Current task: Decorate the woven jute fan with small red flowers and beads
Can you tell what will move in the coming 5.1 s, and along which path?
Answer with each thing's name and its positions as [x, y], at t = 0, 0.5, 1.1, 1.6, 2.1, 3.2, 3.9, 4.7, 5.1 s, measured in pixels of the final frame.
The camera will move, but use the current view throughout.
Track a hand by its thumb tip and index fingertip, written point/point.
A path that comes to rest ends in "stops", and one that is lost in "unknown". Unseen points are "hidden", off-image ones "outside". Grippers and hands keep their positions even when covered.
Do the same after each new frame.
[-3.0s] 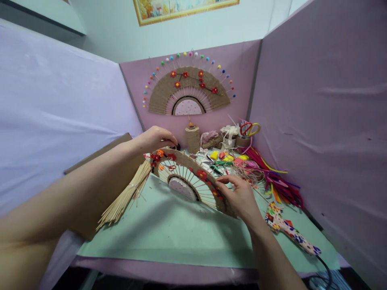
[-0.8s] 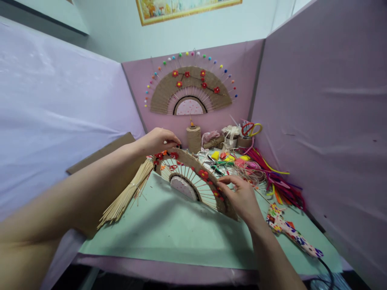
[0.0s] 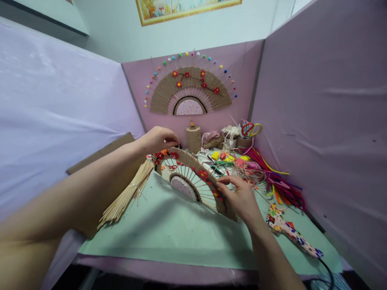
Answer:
woven jute fan with red and orange flowers: [192, 177] [192, 177] [192, 178] [192, 177] [193, 177] [193, 177] [190, 179] [183, 181] [183, 180]
left hand: [178, 144]/[178, 145] [178, 143]/[179, 146] [179, 143]/[179, 146] [179, 143]/[179, 146] [177, 143]/[179, 146] [179, 143]/[179, 145] [171, 148]/[181, 144] [169, 150]/[175, 132] [170, 150]/[171, 127]
right hand: [218, 183]/[217, 183] [217, 183]/[217, 184] [218, 183]/[216, 183] [217, 183]/[216, 184] [217, 183]/[216, 184] [217, 183]/[217, 184] [218, 183]/[217, 184] [188, 144]/[189, 144] [175, 145]/[174, 145]

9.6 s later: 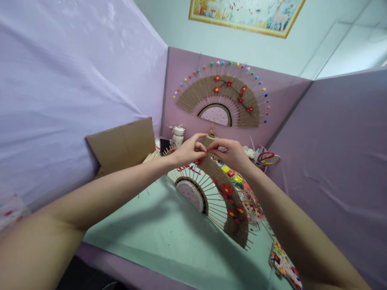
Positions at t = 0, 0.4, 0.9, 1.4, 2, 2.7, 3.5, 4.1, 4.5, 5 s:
left hand: [206, 155]/[208, 137] [206, 156]/[208, 137] [206, 155]/[208, 137] [207, 156]/[207, 137] [206, 156]/[208, 137] [207, 156]/[208, 137] [204, 155]/[209, 136] [202, 154]/[210, 139] [182, 142]/[179, 126] [178, 146]/[181, 140]
right hand: [210, 150]/[208, 152] [211, 150]/[208, 152] [210, 150]/[208, 152] [212, 149]/[211, 144] [210, 149]/[210, 144] [210, 149]/[210, 145] [224, 144]/[224, 138] [243, 197]/[249, 186] [247, 197]/[240, 197] [250, 196]/[244, 195]

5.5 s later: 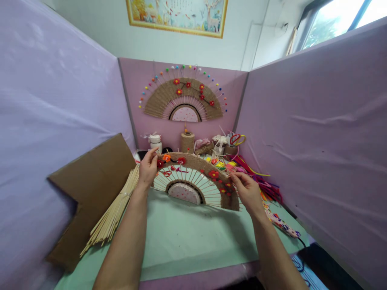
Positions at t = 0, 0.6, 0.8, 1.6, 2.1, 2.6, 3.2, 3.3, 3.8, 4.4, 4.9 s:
woven jute fan with red and orange flowers: [192, 179] [191, 179] [190, 178] [189, 155] [191, 174] [191, 180] [190, 180] [190, 180] [190, 178] [191, 172] [190, 176]
spool of jute twine: [187, 143] [187, 143] [187, 143] [187, 143] [187, 143] [187, 143] [191, 145] [190, 156] [190, 169] stops
left hand: [157, 156]/[158, 148] [156, 155]/[158, 149] [157, 155]/[160, 151] [164, 139]/[164, 135] [160, 161]/[158, 164] [157, 167]/[156, 171] [157, 168]/[156, 171] [158, 167]/[155, 170] [160, 163]/[157, 165] [163, 159]/[161, 159] [163, 160]/[160, 159]
right hand: [231, 175]/[229, 177] [229, 174]/[226, 175] [229, 173]/[225, 175] [224, 143]/[222, 150] [228, 162]/[226, 171] [190, 144]/[187, 134] [198, 141]/[197, 134] [198, 154]/[197, 147] [205, 151]/[196, 148] [215, 161]/[214, 164] [241, 171]/[237, 172]

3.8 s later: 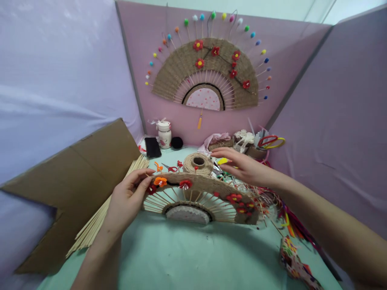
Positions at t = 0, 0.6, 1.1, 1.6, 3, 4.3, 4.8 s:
woven jute fan with red and orange flowers: [194, 197] [195, 189] [193, 189] [191, 190] [193, 187] [195, 184] [195, 181]
left hand: [153, 176]/[153, 174] [160, 168]/[159, 165] [160, 170]/[158, 164] [160, 171]/[157, 165] [160, 167]/[159, 165] [158, 168]/[158, 159] [202, 211]/[203, 206]
right hand: [222, 166]/[210, 157] [234, 183]/[232, 184] [269, 197]/[263, 195] [264, 215]/[261, 213] [237, 198]/[246, 176] [244, 183]/[241, 178] [264, 231]/[260, 219]

